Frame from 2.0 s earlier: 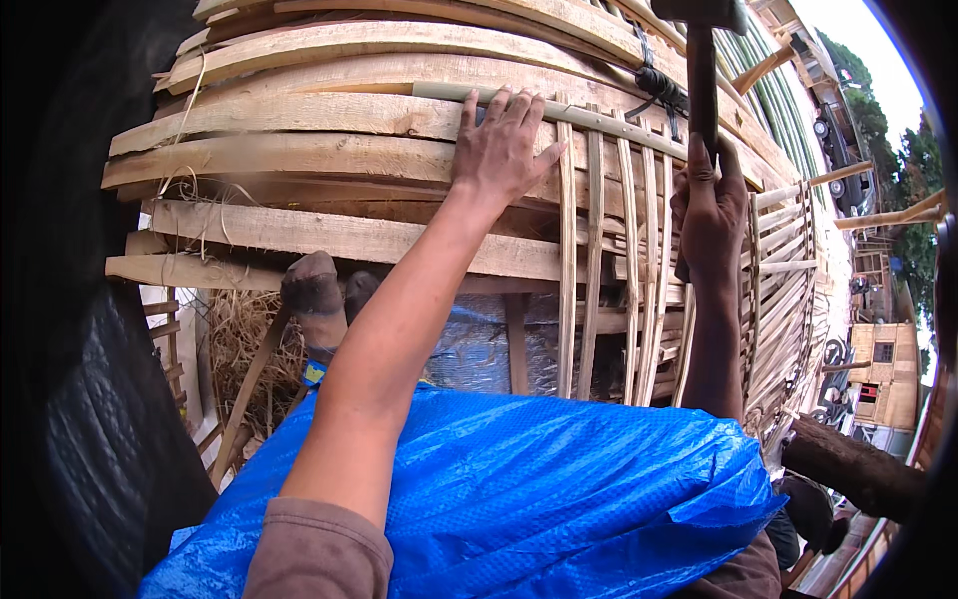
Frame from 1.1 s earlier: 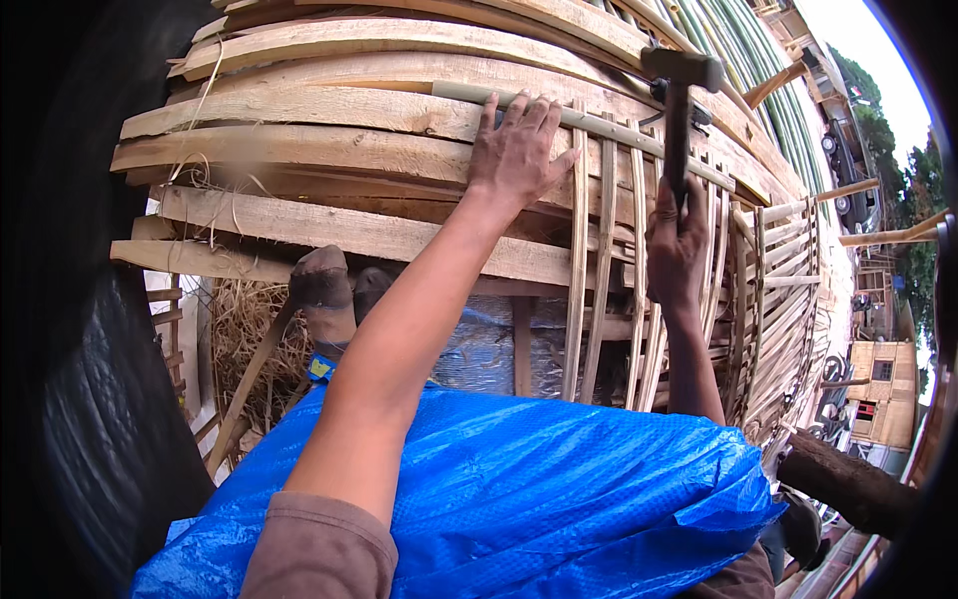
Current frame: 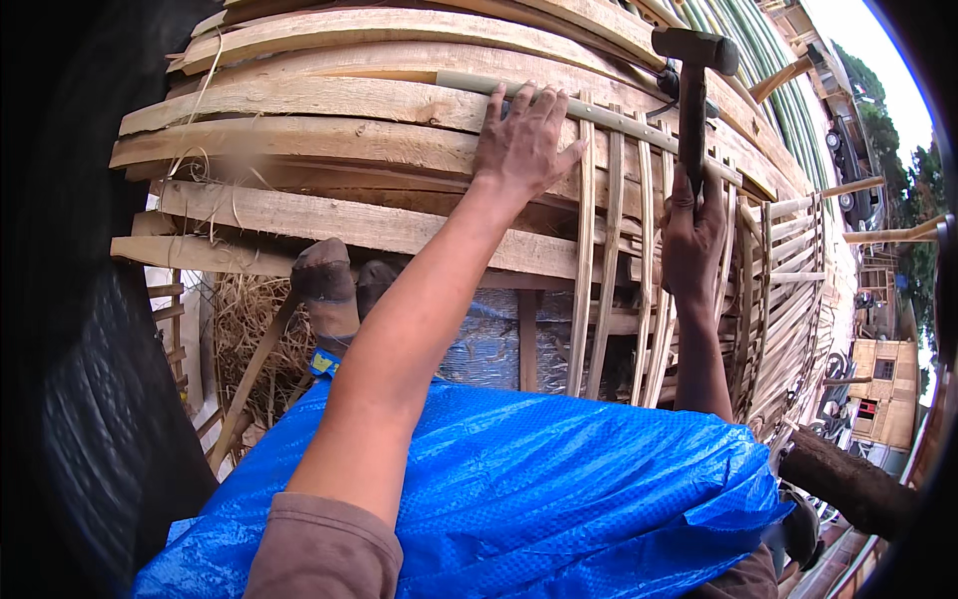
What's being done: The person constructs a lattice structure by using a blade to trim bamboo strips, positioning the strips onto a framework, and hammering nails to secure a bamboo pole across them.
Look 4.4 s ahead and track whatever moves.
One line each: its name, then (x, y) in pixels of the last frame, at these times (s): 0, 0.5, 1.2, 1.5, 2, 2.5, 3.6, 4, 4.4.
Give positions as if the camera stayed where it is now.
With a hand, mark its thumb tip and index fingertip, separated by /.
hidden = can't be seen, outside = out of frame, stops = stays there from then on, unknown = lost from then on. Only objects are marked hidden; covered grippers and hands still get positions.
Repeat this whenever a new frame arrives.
sledge hammer with wooden handle: (692, 127) (630, 162) (682, 255) (691, 347) (727, 377) (705, 391) (644, 354) (622, 289) (524, 225)
bamboo slat lattice panel with crosspiece: (645, 262) (645, 266) (647, 251) (649, 245) (834, 197) hidden (589, 56) stops
left hand: (582, 143)/(557, 91) (585, 141)/(559, 90) (579, 134)/(557, 91) (585, 106)/(559, 75) unknown
right hand: (669, 177)/(668, 167) (643, 201)/(649, 190) (674, 310)/(676, 296) (675, 388)/(679, 378) (713, 425)/(703, 418) (688, 415)/(675, 412) (630, 405)/(630, 399) (598, 338)/(603, 321) (524, 282)/(541, 256)

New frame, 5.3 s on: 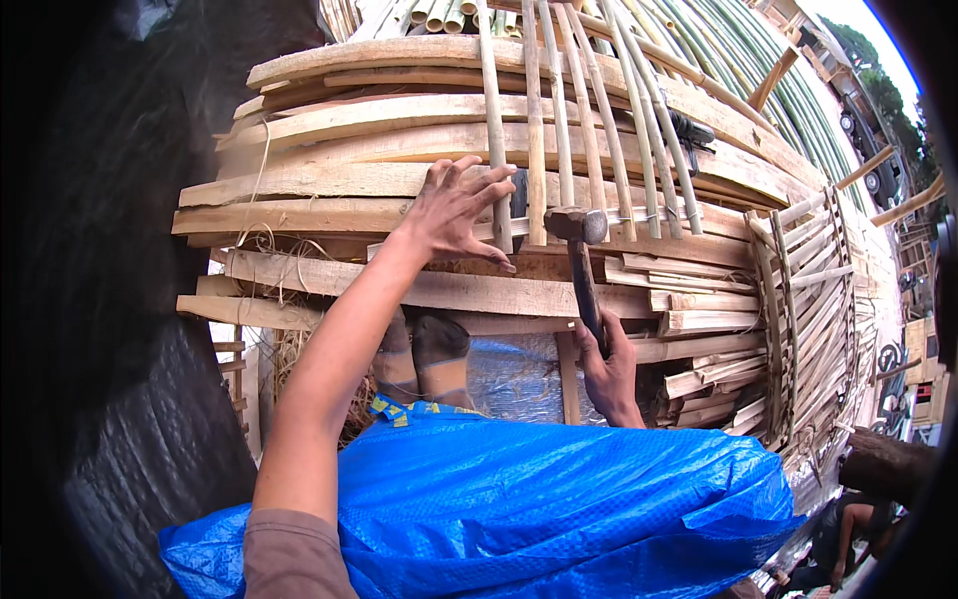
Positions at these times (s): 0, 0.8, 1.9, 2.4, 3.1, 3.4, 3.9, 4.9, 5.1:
sledge hammer with wooden handle: (584, 282) (570, 294) (564, 300) (532, 280) (528, 286) (510, 282) (545, 270) (559, 245) (558, 266)
bamboo slat lattice panel with crosspiece: (585, 117) (584, 117) (582, 118) (583, 121) (590, 132) (586, 140) (591, 142) (585, 150) (589, 155)
left hand: (501, 272)/(512, 185) (510, 277)/(517, 186) (501, 271)/(513, 191) (488, 248)/(513, 181) (482, 216)/(513, 180) (488, 238)/(512, 180) (505, 270)/(512, 184) (510, 271)/(516, 179) (513, 271)/(518, 178)
right hand: (578, 328)/(582, 315) (569, 339)/(578, 320) (563, 346)/(572, 329) (557, 327)/(566, 291) (562, 335)/(568, 294) (556, 330)/(561, 287) (569, 317)/(578, 279) (578, 299)/(587, 273) (576, 305)/(585, 281)

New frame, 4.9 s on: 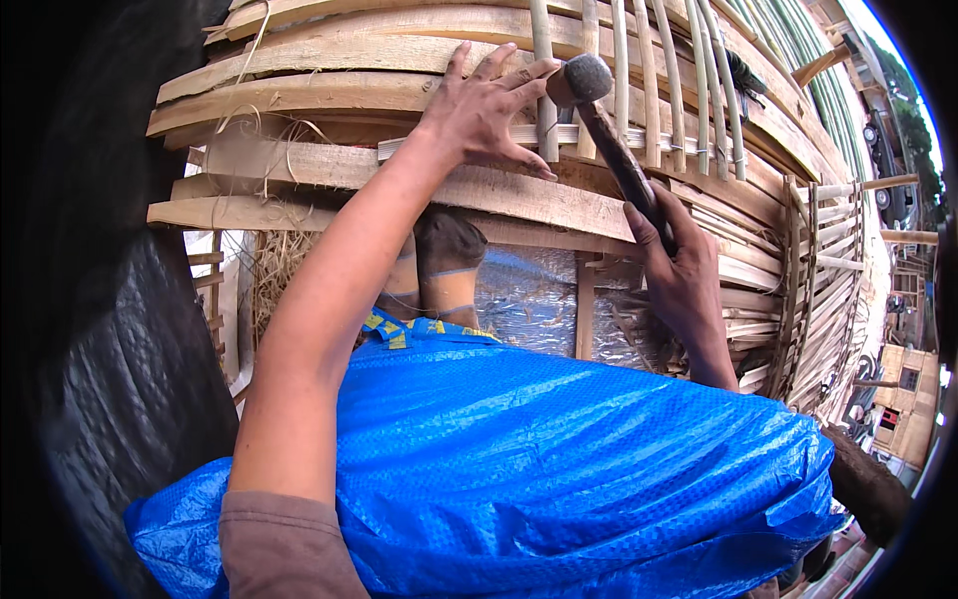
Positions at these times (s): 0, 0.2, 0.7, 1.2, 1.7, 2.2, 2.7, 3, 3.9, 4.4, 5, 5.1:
sledge hammer with wooden handle: (614, 153) (607, 177) (617, 168) (624, 186) (626, 181) (605, 200) (626, 186) (626, 187) (621, 181) (623, 186) (616, 254) (617, 257)
bamboo slat lattice panel with crosspiece: (647, 63) (651, 69) (653, 68) (653, 69) (642, 68) (648, 74) (645, 78) (648, 79) (641, 89) (657, 87) (640, 64) (635, 61)
left hand: (539, 177)/(562, 77) (543, 178)/(564, 76) (544, 176)/(565, 80) (542, 176)/(566, 75) (536, 175)/(560, 75) (532, 172)/(553, 77) (535, 166)/(553, 78) (532, 166)/(553, 78) (528, 172)/(538, 72) (526, 173)/(540, 77) (517, 179)/(508, 113) (504, 178)/(502, 123)
right hand: (631, 217)/(639, 190) (624, 224)/(633, 200) (624, 219)/(630, 206) (626, 227)/(620, 221) (638, 216)/(614, 223) (612, 228)/(596, 238) (615, 224)/(597, 234) (616, 223)/(600, 236) (625, 232)/(636, 201) (610, 240)/(627, 207) (609, 299)/(621, 278) (611, 307)/(622, 289)

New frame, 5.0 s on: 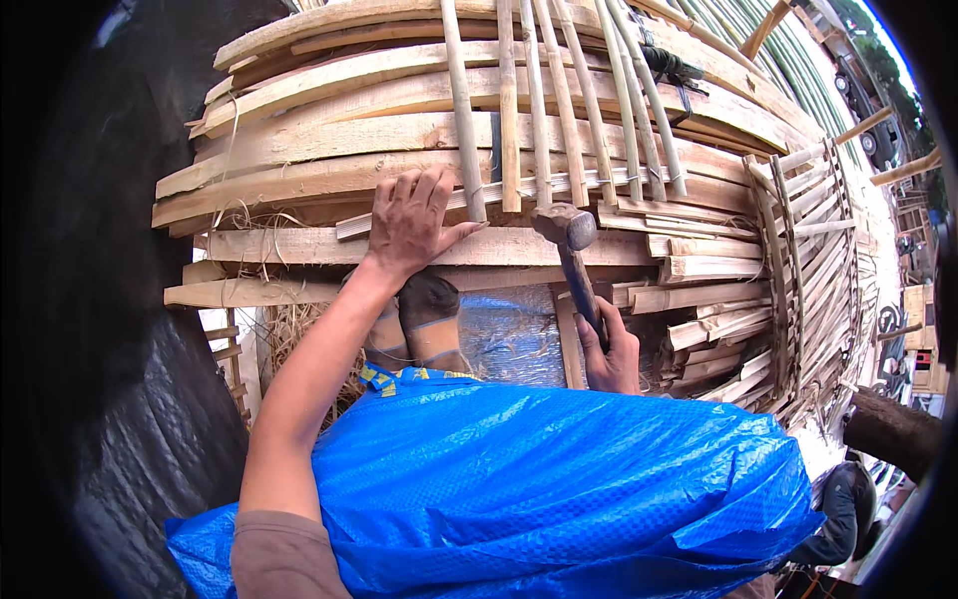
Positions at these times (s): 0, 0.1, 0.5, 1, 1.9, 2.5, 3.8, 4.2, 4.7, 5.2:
sledge hammer with wooden handle: (578, 279) (583, 280) (586, 318) (542, 345) hidden hidden hidden hidden hidden hidden
bamboo slat lattice panel with crosspiece: (561, 93) (558, 91) (563, 81) (599, 59) hidden outside outside outside outside outside
left hand: (474, 229)/(451, 172) (464, 230)/(449, 182) (434, 210)/(429, 181) (400, 140)/(384, 107) unknown
right hand: (579, 322)/(588, 300) (584, 328)/(594, 309) (583, 361)/(595, 344) (578, 371)/(594, 355) (585, 347)/(600, 328) (520, 270)/(561, 191) (559, 237)/(584, 198) (539, 243)/(563, 202) (537, 238)/(565, 199) (548, 239)/(577, 205)

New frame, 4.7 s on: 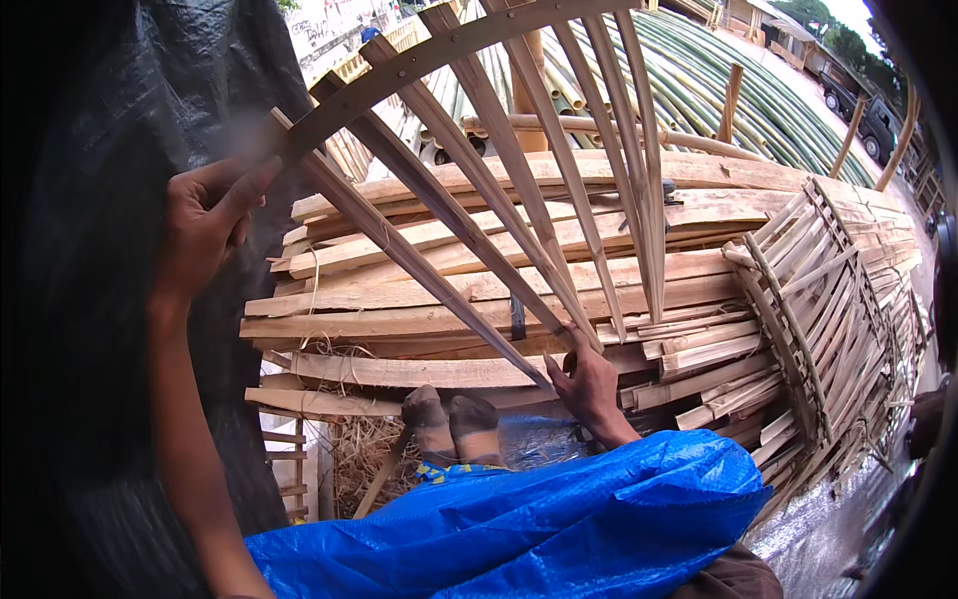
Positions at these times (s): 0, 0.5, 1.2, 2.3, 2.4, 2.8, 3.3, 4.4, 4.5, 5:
bamboo slat lattice panel with crosspiece: (527, 183) (513, 189) (517, 189) (515, 178) (510, 176) (523, 186) (542, 193) (540, 200) (540, 199) (539, 207)
left hand: (262, 167)/(249, 208) (252, 174)/(246, 206) (247, 178)/(244, 204) (257, 175)/(253, 203) (255, 176)/(251, 203) (248, 181)/(250, 196) (241, 181)/(242, 202) (241, 185)/(243, 200) stops
right hand: (548, 360)/(566, 327) (553, 360)/(571, 330) (564, 349)/(569, 327) (569, 352)/(578, 321) (563, 357)/(570, 325) (558, 353)/(563, 326) (593, 341)/(595, 325) (632, 284)/(642, 258) (632, 284)/(641, 259) (637, 296)/(639, 273)

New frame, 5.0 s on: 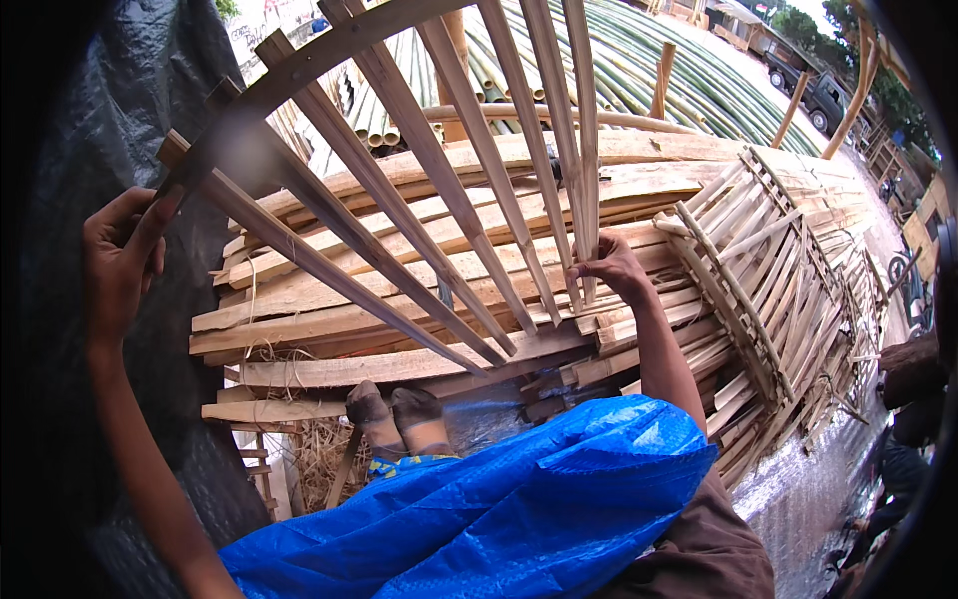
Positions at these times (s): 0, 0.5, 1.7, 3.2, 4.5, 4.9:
bamboo slat lattice panel with crosspiece: (452, 192) (445, 177) (404, 194) (479, 101) (489, 128) (498, 125)
left hand: (166, 201)/(171, 212) (179, 199)/(183, 211) (160, 200)/(159, 225) (198, 48)/(198, 67) (182, 47)/(184, 62) (182, 41)/(187, 52)
right hand: (568, 273)/(570, 251) (584, 242)/(570, 235) (591, 323)/(597, 314) (440, 337)/(450, 267) (474, 297)/(480, 289) (491, 295)/(504, 276)

